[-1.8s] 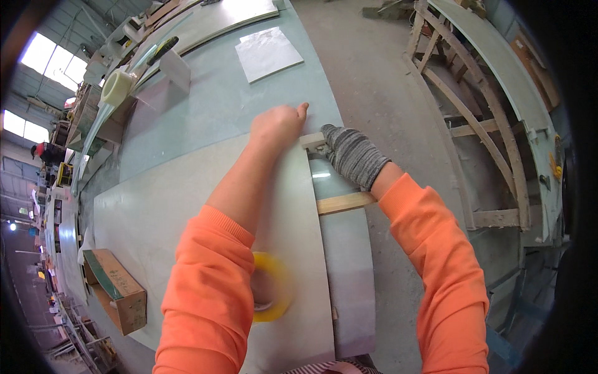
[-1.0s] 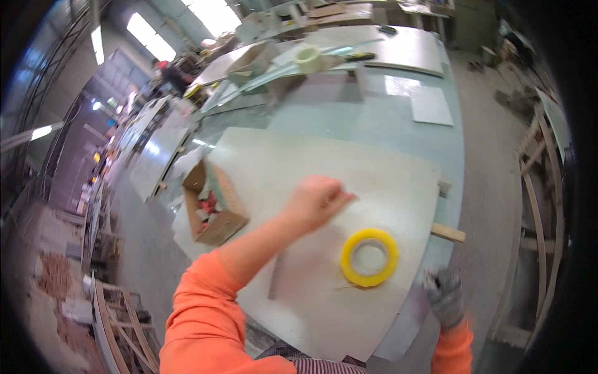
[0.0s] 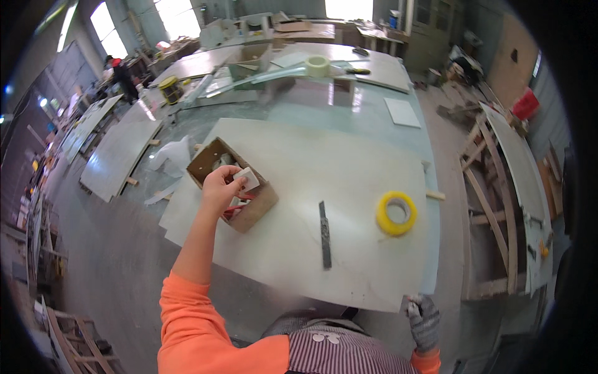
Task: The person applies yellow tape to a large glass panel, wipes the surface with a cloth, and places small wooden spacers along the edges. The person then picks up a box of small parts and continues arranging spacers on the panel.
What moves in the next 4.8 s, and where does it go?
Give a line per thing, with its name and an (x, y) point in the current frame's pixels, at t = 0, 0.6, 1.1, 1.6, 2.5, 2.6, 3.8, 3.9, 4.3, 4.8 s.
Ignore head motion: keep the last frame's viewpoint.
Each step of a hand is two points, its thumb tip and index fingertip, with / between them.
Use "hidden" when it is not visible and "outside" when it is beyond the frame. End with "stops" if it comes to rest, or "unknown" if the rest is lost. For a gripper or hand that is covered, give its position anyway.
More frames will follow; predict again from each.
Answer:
small notched spacer block: (247, 180) (231, 159) (421, 313) (420, 274) (411, 271) (411, 270) (424, 212) (424, 212) hidden hidden
small notched spacer block: hidden hidden hidden hidden hidden hidden hidden hidden (241, 180) (177, 230)
left hand: (244, 181)/(242, 175) (239, 166)/(235, 162) (408, 317)/(409, 307) (403, 293)/(404, 293) (403, 284)/(400, 290) (403, 284)/(400, 290) (253, 313)/(262, 319) (227, 312)/(237, 316) (184, 279)/(190, 278) (158, 231)/(171, 230)
right hand: (413, 304)/(412, 300) (405, 321)/(406, 316) (408, 320)/(408, 309) (421, 277)/(421, 272) (415, 279)/(412, 266) (415, 279)/(412, 267) (232, 196)/(229, 188) (230, 190)/(229, 182) (237, 183)/(236, 178) (174, 234)/(169, 225)

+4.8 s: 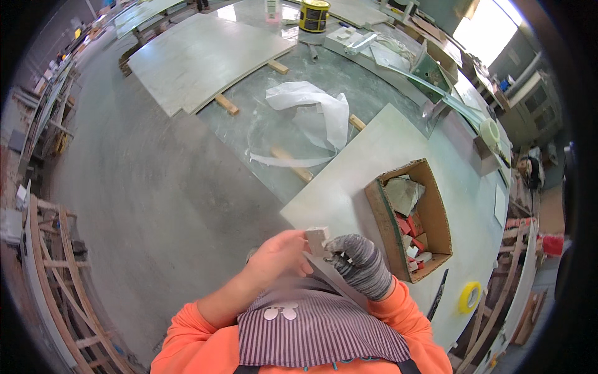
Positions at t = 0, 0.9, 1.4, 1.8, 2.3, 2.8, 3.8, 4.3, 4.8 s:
small notched spacer block: (317, 240) (302, 204) (297, 205) (299, 202) (301, 201) (305, 200) (304, 201) (301, 198) (301, 197)
left hand: (297, 240)/(308, 236) (295, 195)/(290, 192) (292, 196)/(290, 190) (291, 202)/(291, 188) (293, 200)/(291, 186) (295, 200)/(293, 186) (305, 220)/(300, 236) (308, 223)/(306, 236) (309, 218)/(310, 232)
right hand: (329, 260)/(331, 248) (312, 176)/(321, 176) (311, 172)/(320, 178) (313, 171)/(321, 178) (316, 173)/(326, 179) (318, 172)/(327, 179) (316, 153)/(320, 144) (292, 190)/(297, 181) (302, 194)/(298, 188)

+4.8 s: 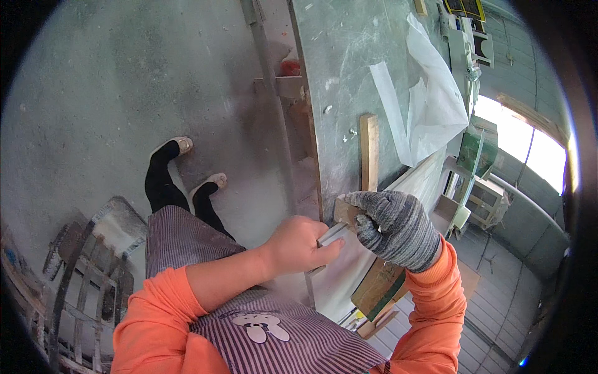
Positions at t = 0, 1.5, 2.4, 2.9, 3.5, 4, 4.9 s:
translucent white plastic sheet: (430, 103) (430, 103) (437, 63) (442, 67) stops
small notched spacer block: (347, 211) (354, 222) stops
small notched spacer block: hidden hidden (458, 229) (450, 158) (443, 144) (439, 141) (445, 142)
left hand: (340, 245)/(320, 249) (390, 140)/(384, 144) (424, 83)/(435, 82) (445, 155)/(438, 154) (432, 143)/(432, 137) (425, 137)/(432, 135) (431, 137)/(439, 139)
right hand: (361, 221)/(353, 200) (370, 278)/(374, 273) (444, 230)/(442, 230) (435, 159)/(435, 164) (434, 155)/(429, 159) (434, 142)/(419, 150) (431, 144)/(420, 151)

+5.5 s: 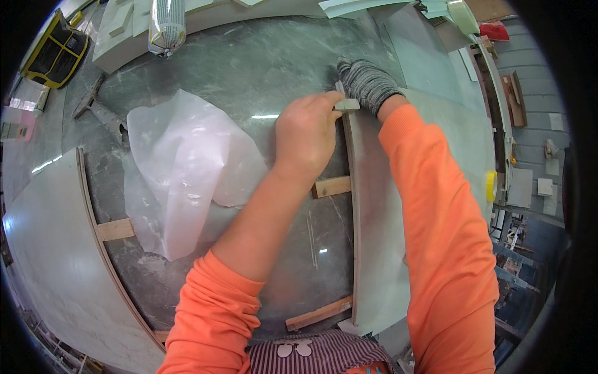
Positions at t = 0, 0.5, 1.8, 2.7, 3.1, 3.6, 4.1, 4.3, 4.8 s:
open cardboard box of small parts: (470, 248) (470, 248) (453, 232) (453, 256) (355, 373) (80, 346) (74, 340) stops
left hand: (331, 113)/(338, 97) (300, 110)/(300, 86) (426, 247)/(432, 244) (418, 279)/(424, 278) outside (105, 357)/(99, 358) (77, 289)/(70, 278) (83, 297)/(70, 284) (112, 362)/(72, 338)
right hand: (338, 64)/(351, 78) (425, 46)/(413, 44) (389, 341)/(386, 337) (402, 339)/(400, 335) (398, 342)/(395, 336) (331, 358)/(327, 351) outside/(253, 370) outside/(237, 367) outside/(143, 368)

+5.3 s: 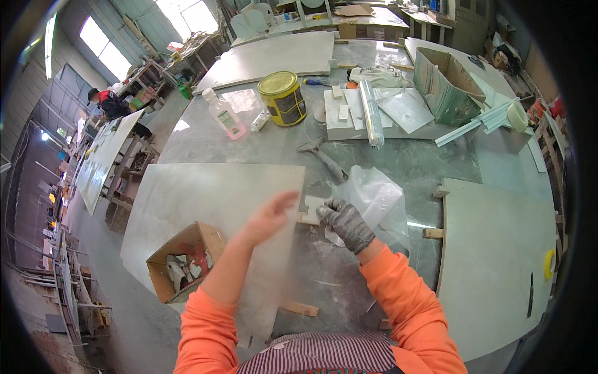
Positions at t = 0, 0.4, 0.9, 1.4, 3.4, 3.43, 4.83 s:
small notched spacer block: (311, 209) (315, 184) (310, 183) stops
small notched spacer block: hidden hidden hidden hidden (184, 257) (189, 265) (295, 308)
left hand: (288, 213)/(293, 192) (305, 161)/(297, 165) (313, 156)/(301, 168) (314, 156)/(302, 167) (192, 273)/(183, 248) (193, 282)/(183, 255) (284, 315)/(292, 320)
right hand: (319, 209)/(320, 210) (320, 188)/(324, 183) (317, 186)/(320, 179) (320, 191)/(318, 180) (240, 329)/(238, 310) (238, 330)/(237, 311) (305, 318)/(305, 308)

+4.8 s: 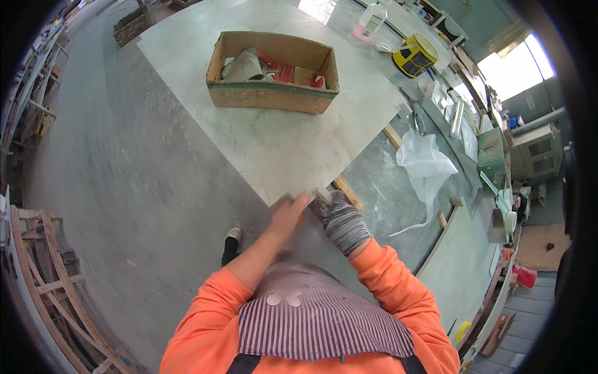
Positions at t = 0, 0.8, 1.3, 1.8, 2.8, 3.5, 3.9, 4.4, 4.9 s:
small notched spacer block: hidden hidden hidden hidden (123, 69) (137, 35) (157, 40) (163, 38) (163, 39)
left hand: (304, 196)/(302, 208) (302, 191)/(296, 207) (248, 244)/(245, 250) (150, 228)/(156, 236) (123, 69)/(136, 67) (134, 34)/(141, 33) (154, 40)/(161, 39) (158, 37)/(164, 39) (160, 37)/(165, 39)
right hand: (326, 212)/(332, 202) (311, 211)/(317, 201) (343, 208)/(342, 190) (323, 75)/(326, 76) (130, 67)/(128, 59) (151, 35)/(153, 31) (171, 29)/(175, 27) (170, 37)/(180, 39) (172, 36)/(182, 41)

